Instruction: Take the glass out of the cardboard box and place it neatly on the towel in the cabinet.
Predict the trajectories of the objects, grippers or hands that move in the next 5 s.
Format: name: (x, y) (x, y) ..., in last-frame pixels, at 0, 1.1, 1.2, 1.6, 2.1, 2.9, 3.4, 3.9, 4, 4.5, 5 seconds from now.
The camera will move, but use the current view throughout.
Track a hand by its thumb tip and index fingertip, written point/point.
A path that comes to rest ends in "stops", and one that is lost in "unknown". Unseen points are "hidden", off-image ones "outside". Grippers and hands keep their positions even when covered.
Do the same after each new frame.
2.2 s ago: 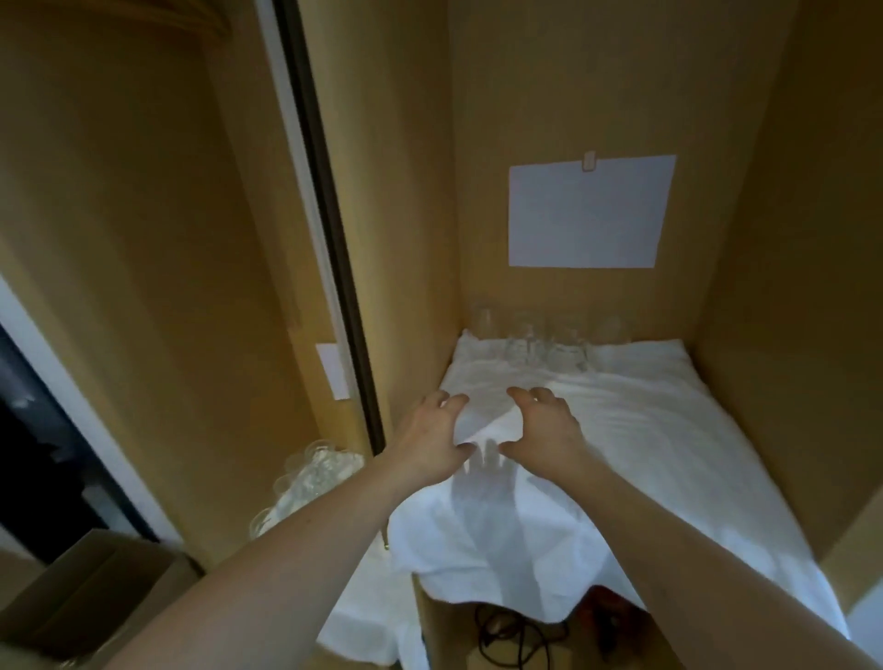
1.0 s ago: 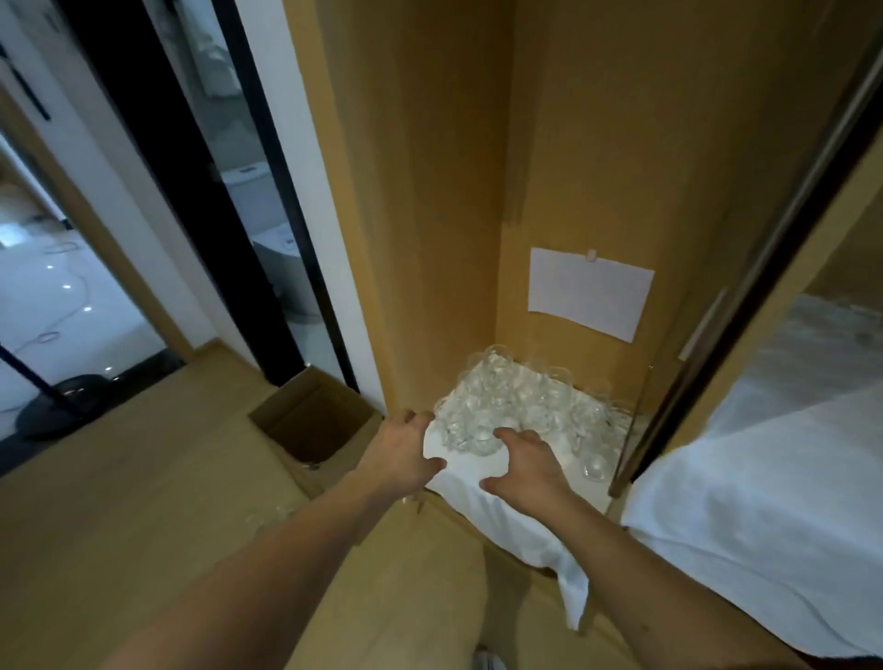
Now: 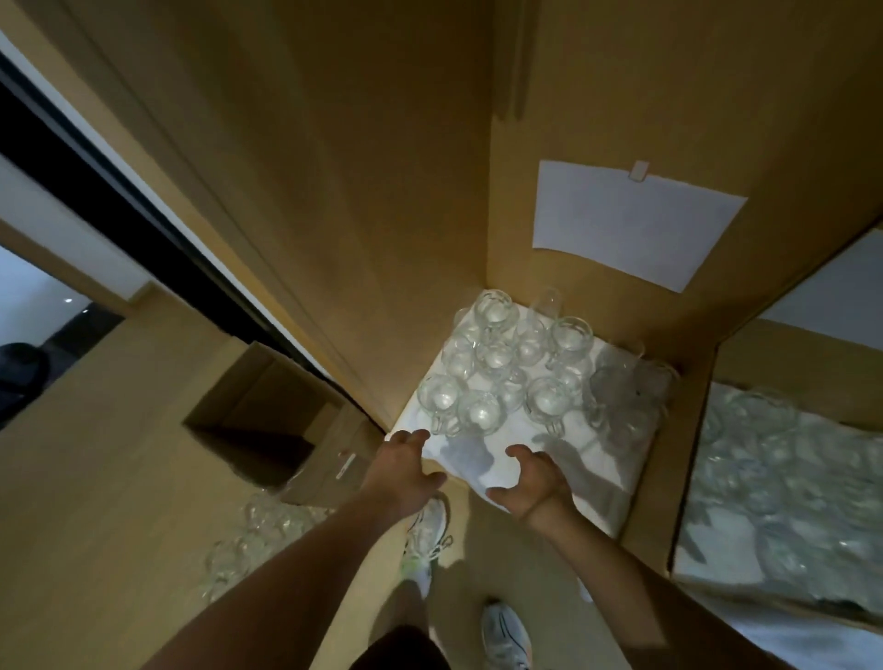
dimpled clear glass mug: (440, 398) (440, 398) (440, 398) (437, 399) (446, 402) (465, 266) (438, 151) (411, 197) (429, 237) (622, 524) outside
dimpled clear glass mug: (480, 412) (480, 412) (480, 412) (481, 417) (498, 440) (575, 311) (648, 216) (643, 316) (654, 383) outside hidden
left hand: (445, 469)/(425, 428) (444, 427)/(437, 428) (443, 422)/(442, 424) (441, 423)/(443, 424) (446, 418)/(446, 432) (458, 299)/(470, 324) (423, 200)/(432, 243) (329, 269)/(325, 339) (336, 320)/(326, 394) outside unknown
right hand: (490, 490)/(507, 461) (443, 435)/(449, 432) (450, 431)/(451, 429) (460, 432)/(452, 435) (485, 450)/(480, 462) (570, 340)/(559, 359) (654, 260)/(629, 301) (628, 433)/(589, 459) (635, 523)/(595, 554) outside unknown

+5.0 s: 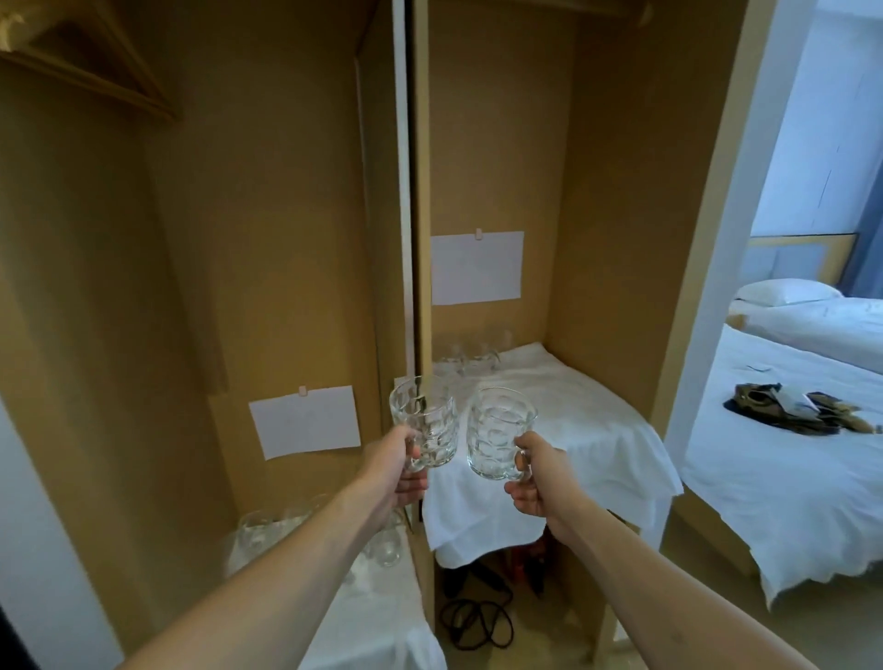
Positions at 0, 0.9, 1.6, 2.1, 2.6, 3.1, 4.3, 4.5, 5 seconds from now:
dimpled clear glass mug: (425, 420) (535, 408) (503, 393) (501, 383) (505, 372) stops
dimpled clear glass mug: (499, 432) (597, 431) (557, 405) (547, 388) (540, 378) (535, 383) (535, 357) (528, 354) (529, 348)
left hand: (414, 435)/(419, 457) (528, 418)/(530, 428) (500, 397)/(503, 407) (498, 388)/(502, 396) (509, 378)/(517, 388) (513, 379)/(519, 387) (515, 374)/(498, 352) stops
right hand: (515, 444)/(520, 468) (615, 433)/(613, 451) (563, 401)/(562, 413) (553, 385)/(551, 397) (553, 376)/(551, 390) (547, 390)/(539, 377) (535, 356)/(534, 332) (534, 351)/(524, 327) (527, 352)/(531, 327)

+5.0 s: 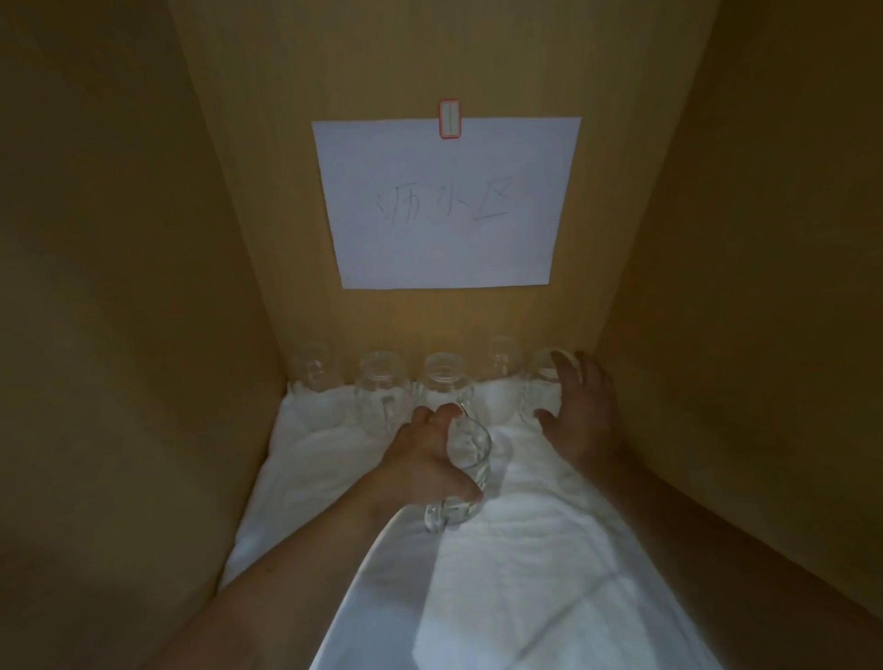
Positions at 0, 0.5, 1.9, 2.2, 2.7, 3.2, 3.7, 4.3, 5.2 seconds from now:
dimpled clear glass mug: (459, 468) (443, 489) (312, 445) (312, 440) (316, 438) (316, 438) (316, 438) (316, 438) hidden
left hand: (479, 495)/(465, 410) (474, 525)/(433, 432) (373, 571)/(345, 542) (372, 555)/(347, 518) (396, 572)/(359, 517) outside/(341, 626) outside outside outside
right hand: (534, 413)/(557, 356) (470, 546)/(475, 480) (315, 465)/(289, 393) (311, 465)/(303, 388) (408, 536)/(409, 455) outside/(441, 562) outside outside outside

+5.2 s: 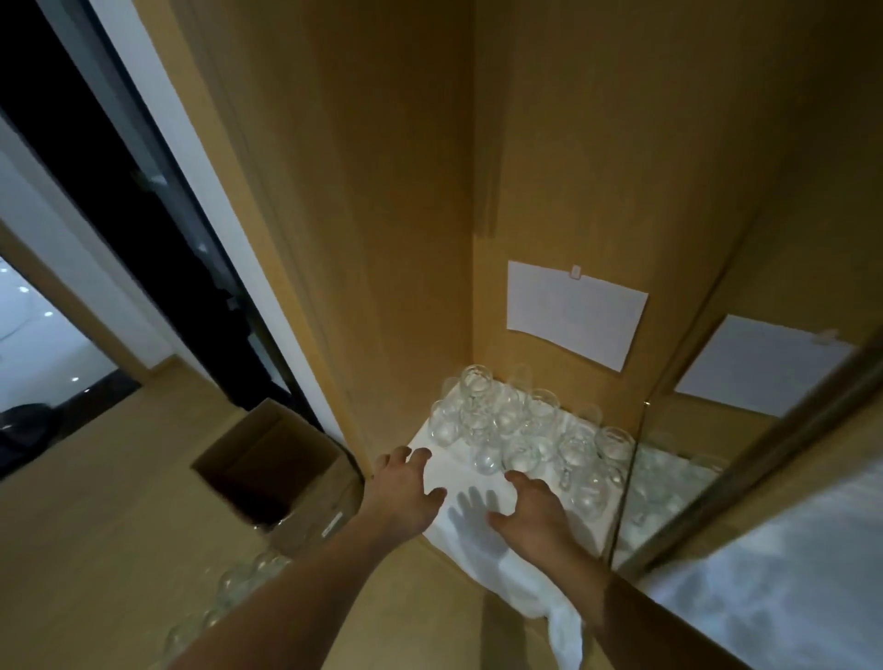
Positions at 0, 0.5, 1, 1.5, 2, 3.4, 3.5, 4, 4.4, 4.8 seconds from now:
smooth clear glass tumbler: (487, 455) (487, 455) (487, 455) (487, 455) (487, 455) (444, 255) (437, 247) (422, 252) (356, 295) (387, 368)
dimpled glass mug with red sticker: (521, 456) (521, 456) (521, 456) (521, 456) (521, 456) (525, 261) (519, 249) (528, 251) (512, 309) (540, 420)
left hand: (443, 484)/(426, 448) (458, 457)/(447, 427) (472, 448)/(464, 424) (480, 462)/(469, 428) (492, 458)/(477, 429) (469, 246)/(435, 218) (460, 237)/(427, 209) (443, 206)/(415, 185) (359, 257)/(362, 224) (389, 342)/(399, 285)
right hand: (485, 510)/(506, 471) (487, 489)/(508, 466) (491, 476)/(521, 471) (506, 487)/(533, 493) (507, 486)/(513, 493) (503, 273)/(510, 277) (500, 266)/(508, 269) (513, 281)/(523, 281) (486, 346)/(496, 346) (503, 475)/(514, 471)

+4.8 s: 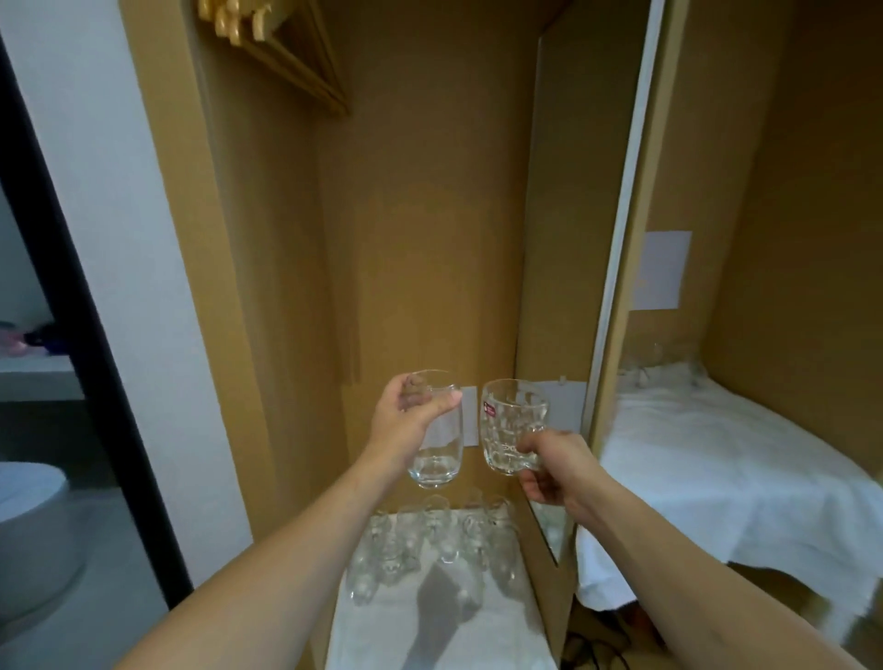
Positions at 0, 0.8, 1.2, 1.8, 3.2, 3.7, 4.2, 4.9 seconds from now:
smooth clear glass tumbler: (433, 430) (667, 476) (743, 488) (717, 464) (649, 409) (643, 410) (633, 409) (622, 383)
dimpled glass mug with red sticker: (513, 426) (722, 467) (802, 483) (768, 482) (689, 411) (674, 421) (678, 417) (679, 428)
left hand: (459, 394)/(430, 378) (731, 434)/(657, 420) (799, 450)/(726, 431) (765, 429)/(700, 412) (675, 405)/(637, 386) (673, 424)/(631, 392) (666, 437)/(627, 404) (641, 401)/(623, 370)
right hand: (521, 449)/(521, 449) (771, 510)/(767, 507) (876, 529)/(858, 519) (817, 509)/(805, 503) (705, 415)/(708, 425) (703, 440)/(690, 412) (716, 432)/(695, 411) (704, 443)/(697, 416)

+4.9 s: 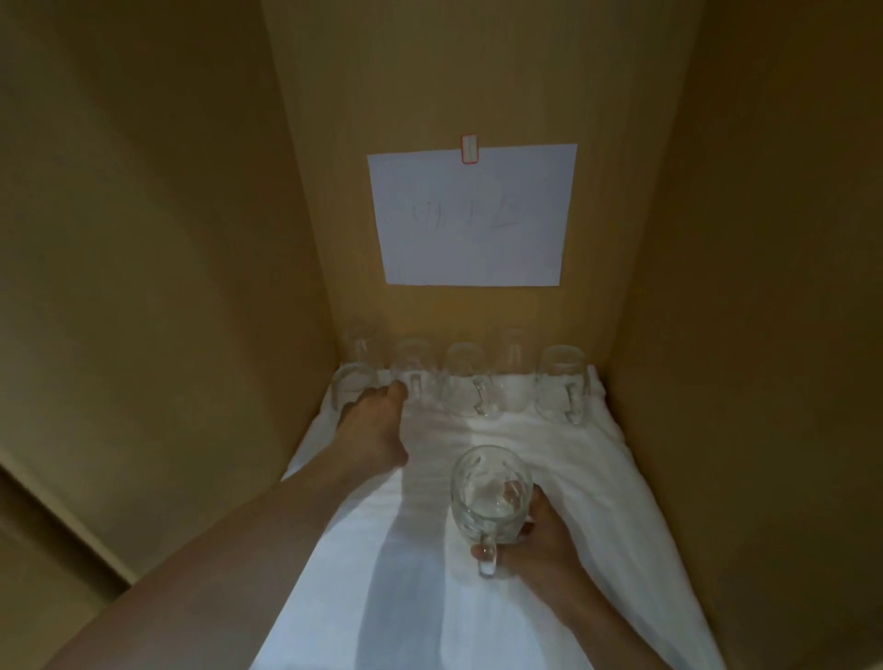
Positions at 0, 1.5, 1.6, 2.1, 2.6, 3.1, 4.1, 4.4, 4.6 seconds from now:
smooth clear glass tumbler: (390, 423) (410, 423) (406, 423) (404, 418) (407, 410) (406, 394) stops
dimpled glass mug with red sticker: (491, 496) (456, 419) (455, 419) (446, 418) (448, 418) (444, 410) (455, 422) stops
left hand: (402, 460)/(400, 400) (401, 431)/(420, 379) (395, 430)/(416, 378) (388, 425)/(414, 371) (397, 421)/(415, 371) (397, 407)/(409, 343) (386, 547)/(355, 469) (354, 598)/(327, 510) outside/(265, 585)
right hand: (475, 553)/(494, 497) (473, 424)/(436, 382) (472, 425)/(435, 383) (470, 422)/(426, 387) (467, 430)/(433, 386) (447, 430)/(437, 362) (414, 560)/(403, 474) (382, 604)/(378, 507) outside/(321, 565)

